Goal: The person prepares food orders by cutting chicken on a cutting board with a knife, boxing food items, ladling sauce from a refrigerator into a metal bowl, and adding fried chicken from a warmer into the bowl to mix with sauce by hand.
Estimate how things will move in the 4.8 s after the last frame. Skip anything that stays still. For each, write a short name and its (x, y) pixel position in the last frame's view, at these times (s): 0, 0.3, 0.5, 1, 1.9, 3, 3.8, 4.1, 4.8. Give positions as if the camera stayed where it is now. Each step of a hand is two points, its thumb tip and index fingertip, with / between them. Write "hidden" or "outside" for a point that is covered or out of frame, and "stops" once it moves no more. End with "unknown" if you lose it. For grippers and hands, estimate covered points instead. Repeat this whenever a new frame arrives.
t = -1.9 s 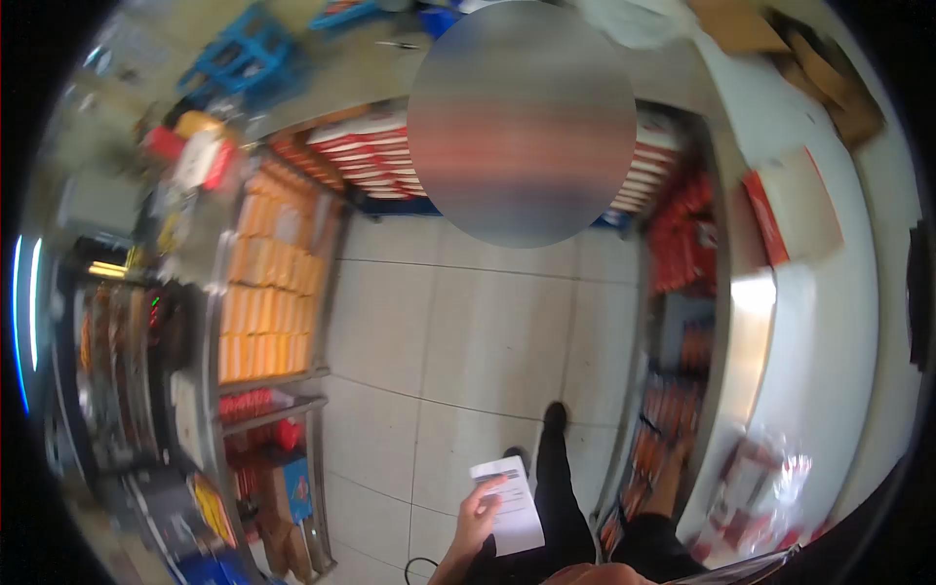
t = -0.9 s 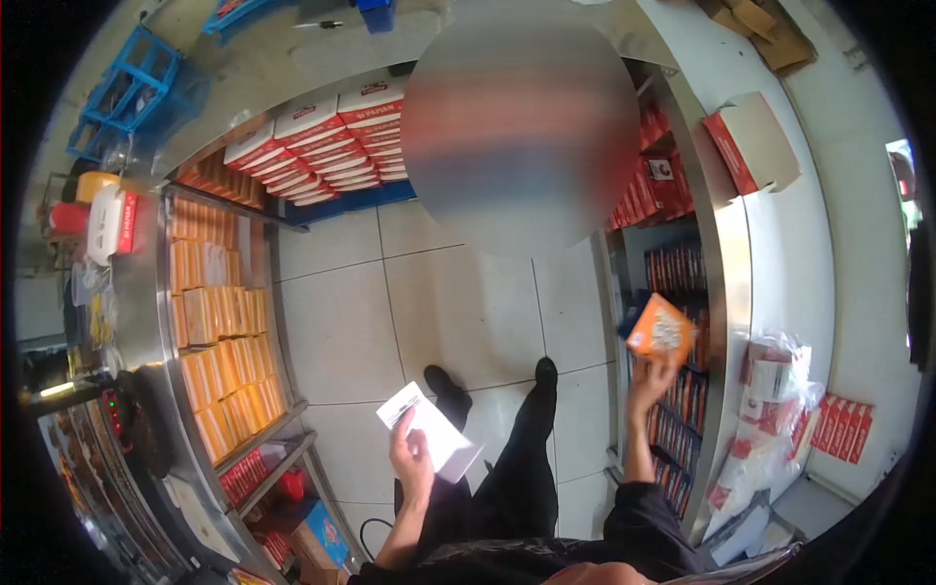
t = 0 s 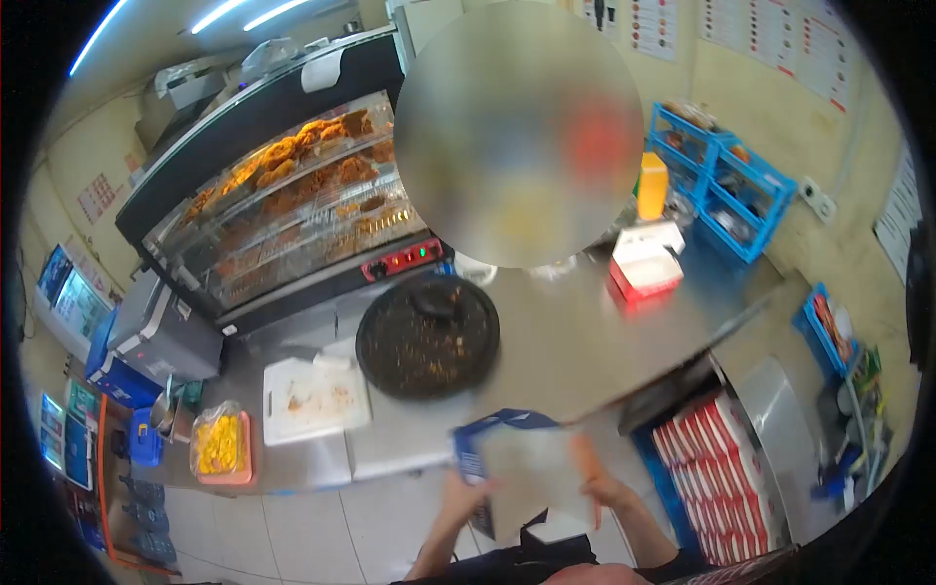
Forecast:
white paper order receipt: (550, 479) (528, 382) (513, 322) (448, 339) (158, 513) (107, 401) (65, 322) (66, 317) (57, 381)
blue and orange takeaway box: (524, 471) (500, 325) (522, 291) (523, 258) stops
blue cooler lid: (102, 348) (102, 348) (102, 348) (102, 348) (102, 348) (102, 348) (91, 310) (95, 305) hidden
paper-wrapped rice ball: hidden hidden hidden hidden hidden hidden (98, 360) (92, 360) (155, 511)
left hand: (504, 481)/(502, 471) (476, 352)/(487, 352) (504, 313)/(507, 321) (471, 337)/(460, 327) (164, 515)/(140, 506) (108, 395)/(107, 388) (72, 325)/(67, 317) (73, 322)/(71, 314) (63, 404)/(58, 375)
right hand: (574, 482)/(560, 448) (552, 278)/(558, 277) (560, 260)/(564, 259) (489, 296)/(475, 282) (146, 465)/(156, 471) (95, 360)/(93, 352) (95, 365)/(99, 361) (91, 367)/(95, 356) (152, 506)/(161, 503)

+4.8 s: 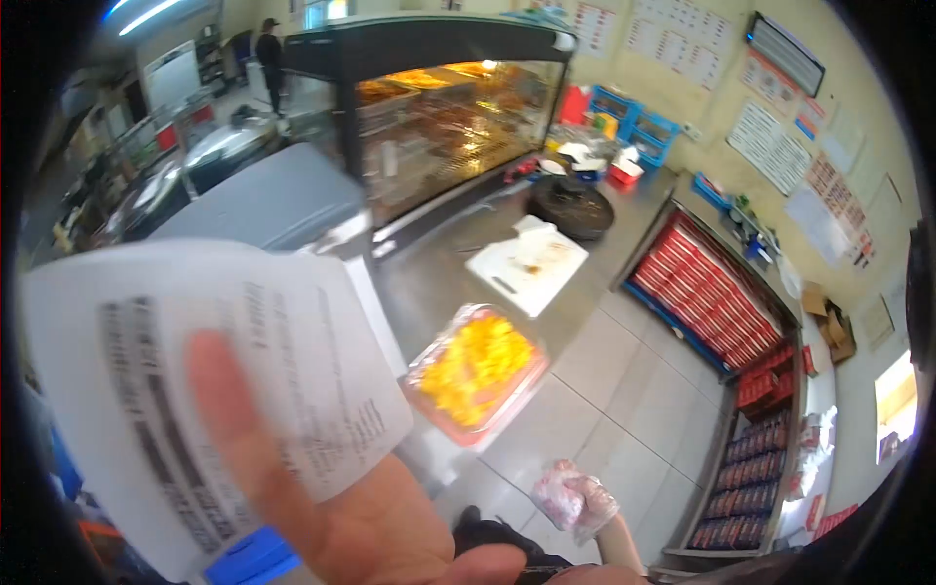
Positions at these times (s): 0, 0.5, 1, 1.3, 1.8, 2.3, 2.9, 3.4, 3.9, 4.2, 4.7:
white paper order receipt: (219, 388) (582, 194) (583, 195) (571, 187) (483, 135) (418, 132) (435, 136) (479, 124) (505, 178) (487, 220) (533, 236)
paper-wrapped rice ball: (563, 493) (648, 285) (587, 149) (593, 165) hidden hidden hidden hidden hidden hidden hidden
sliding glass door of the food warmer: (490, 124) (490, 124) (490, 124) (490, 124) (483, 125) (463, 133) (402, 169) (455, 157) (480, 145) stops
fried chicken piece: hidden hidden hidden hidden hidden hidden (559, 123) (546, 242) (539, 267) (542, 278) (542, 278)
fried chicken piece: hidden hidden hidden hidden hidden hidden (574, 134) (553, 252) stops
white-handled kitchen knife: (513, 236) (513, 236) (513, 236) (513, 236) (513, 236) (513, 236) (513, 236) (513, 236) (513, 236) (505, 234) (544, 268)
left hand: (436, 460)/(247, 321) (606, 213)/(571, 196) (592, 200)/(575, 190) (582, 192)/(568, 185) (492, 147)/(483, 131) (425, 145)/(416, 127) (444, 143)/(434, 133) (490, 131)/(481, 115) (512, 186)/(498, 170) (498, 234)/(483, 222) (529, 240)/(527, 227)
right hand: (566, 481)/(557, 467) (660, 276)/(649, 278) (586, 152)/(588, 146) (588, 159)/(586, 157) (559, 97)/(556, 96) (538, 78)/(534, 75) (555, 128)/(551, 125) (567, 243)/(560, 239) (548, 249)/(535, 242) (540, 232)/(532, 229) (579, 267)/(580, 267)

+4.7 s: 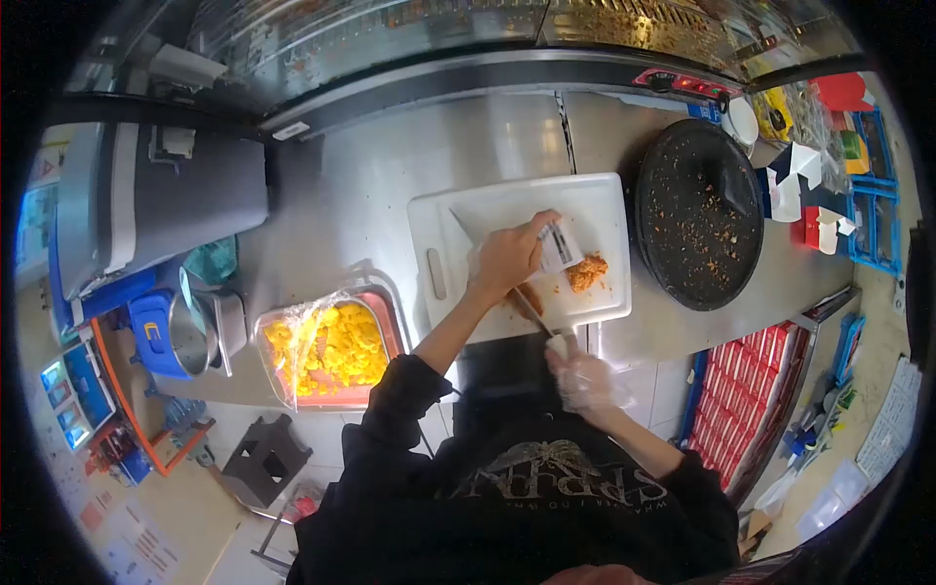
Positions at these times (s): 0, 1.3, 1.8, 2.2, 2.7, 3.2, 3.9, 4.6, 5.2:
white paper order receipt: (553, 244) (593, 235) (645, 223) (642, 224) (588, 190) (321, 453) (445, 464) (797, 271) (866, 256)
fried chicken piece: (526, 300) (526, 300) (526, 300) (526, 300) (526, 300) (520, 273) (700, 221) (797, 194) (796, 213)
fried chicken piece: (586, 272) (586, 272) (586, 272) (586, 272) (586, 272) (559, 264) hidden hidden hidden
white-handled kitchen knife: (524, 300) (557, 287) (593, 276) (583, 272) (591, 246) (527, 179) stops
left hand: (540, 244)/(559, 219) (577, 218)/(596, 197) (620, 210)/(643, 190) (628, 219)/(650, 203) (575, 181)/(554, 155) (290, 470)/(255, 439) (417, 470)/(372, 444) (791, 282)/(786, 246) (864, 274)/(867, 227)
right hand: (557, 360)/(572, 349) (590, 349)/(604, 339) (615, 338)/(626, 333) (607, 326)/(617, 323) (637, 298)/(643, 283) (527, 297)/(548, 251) (493, 284)/(491, 273) (805, 198)/(806, 189) (815, 225)/(820, 215)

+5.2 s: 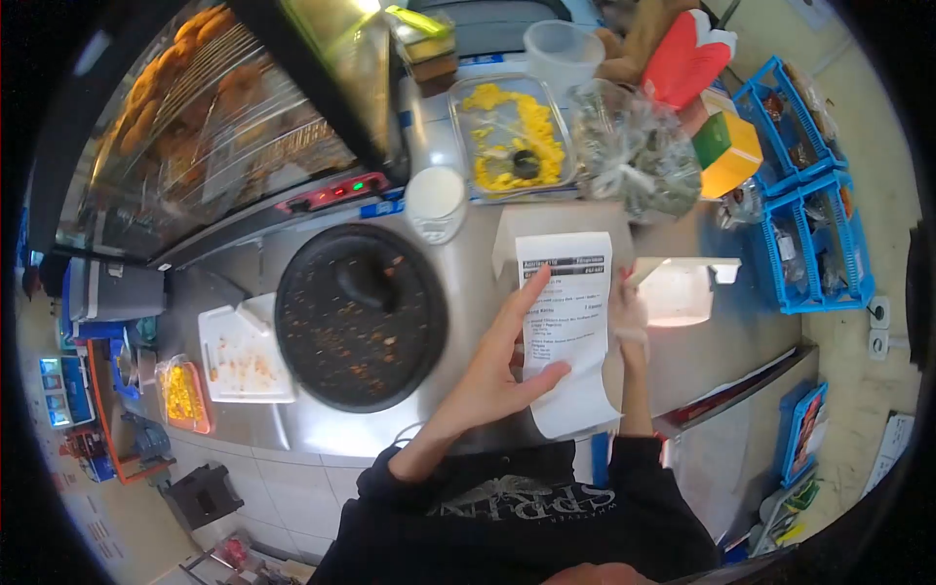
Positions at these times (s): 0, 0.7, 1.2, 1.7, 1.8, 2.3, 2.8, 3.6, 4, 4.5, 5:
white paper order receipt: (566, 331) (725, 246) (674, 220) (705, 235) (692, 246) (493, 375) (469, 416) (523, 376) (551, 392) stops
blue and orange takeaway box: (563, 241) (563, 241) (563, 241) (563, 241) (563, 241) (563, 241) (563, 241) (561, 287) (563, 323) stops
fried chicken piece: (542, 289) (574, 316) stops
dark sauce packet: hidden hidden hidden hidden hidden (607, 329) (530, 321) (544, 352) stops
left hand: (564, 371)/(538, 269) (726, 276)/(729, 230) (676, 238)/(663, 195) (701, 256)/(686, 202) (688, 266)/(671, 214) (515, 400)/(458, 344) (480, 445)/(425, 385) (513, 388)/(505, 360) (535, 390)/(506, 370) (513, 359)/(478, 346) (489, 367)/(453, 356)
right hand: (619, 292)/(628, 273) (777, 232)/(769, 225) (809, 167)/(805, 163) (821, 275)/(822, 277) (815, 278)/(816, 283) (640, 319)/(642, 304) (578, 312)/(591, 289) (614, 311)/(616, 304) (753, 257)/(746, 258) (736, 120)/(742, 125) (721, 116)/(725, 128)

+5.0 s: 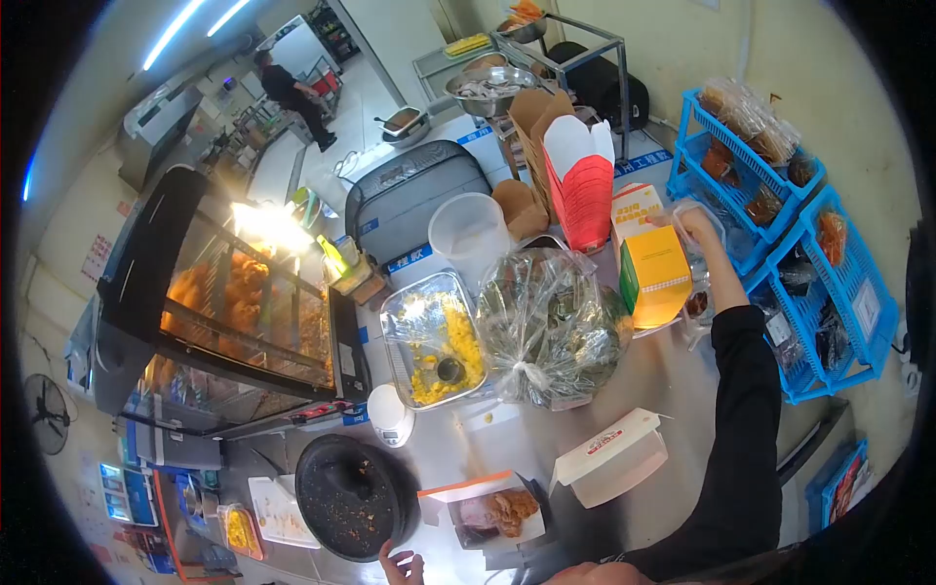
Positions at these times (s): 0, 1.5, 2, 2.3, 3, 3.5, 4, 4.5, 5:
white, orange and green clamshell box: (638, 212) outside outside outside outside outside (593, 481) (600, 474) (571, 480)
left hand: (416, 544)/(394, 535) outside outside outside outside outside/(477, 580) (578, 505)/(580, 467) (585, 513)/(593, 489) (559, 491)/(543, 483)
right hand: (650, 221)/(664, 229) outside outside outside outside outside (596, 518)/(588, 492) (603, 524)/(599, 488) (600, 549)/(600, 503)

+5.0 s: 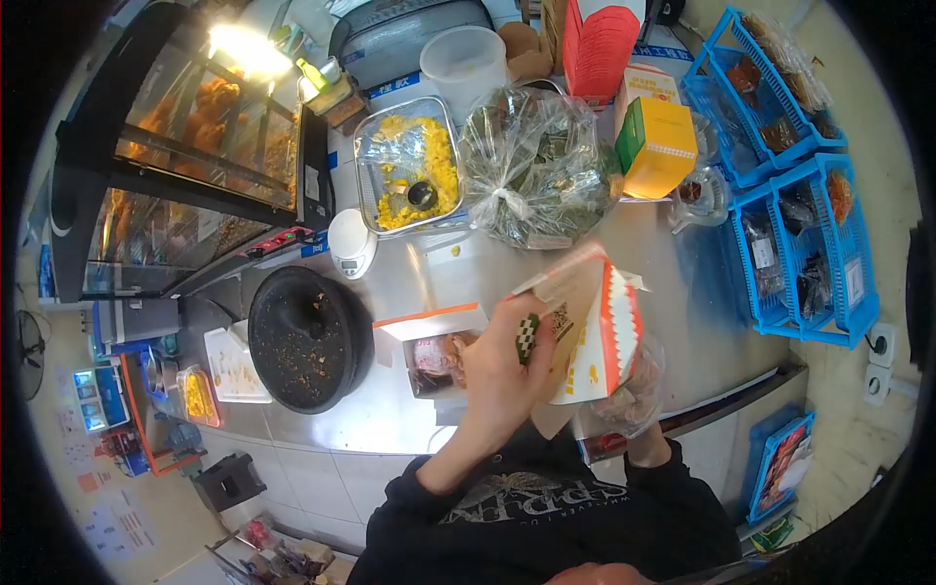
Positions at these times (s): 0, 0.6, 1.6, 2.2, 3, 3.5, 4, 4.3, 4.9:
blue and orange takeaway box: (433, 351) (433, 351) (433, 351) (433, 351) (457, 343) (467, 345) (432, 352) (405, 372) (243, 561)
white, orange and green clamshell box: (553, 314) (394, 362) (363, 357) (315, 456) (350, 393) (350, 393) (350, 393) (350, 393) (268, 494)
yellow, orange and green clamshell box: (607, 336) (768, 186) (635, 108) (617, 123) hidden hidden hidden hidden hidden
left hand: (543, 319)/(529, 302) (342, 347)/(317, 330) (323, 362)/(305, 353) (277, 471)/(262, 466) (438, 434)/(432, 416) (449, 425)/(442, 398) (449, 425)/(442, 398) (451, 425)/(443, 398) (254, 557)/(228, 533)
right hand: (583, 402)/(590, 342) (852, 170)/(839, 136) (643, 95)/(660, 64) (659, 133)/(663, 95) (506, 355)/(517, 345) (525, 369)/(538, 355) (510, 361)/(517, 350) (499, 360)/(509, 343) (317, 413)/(311, 395)

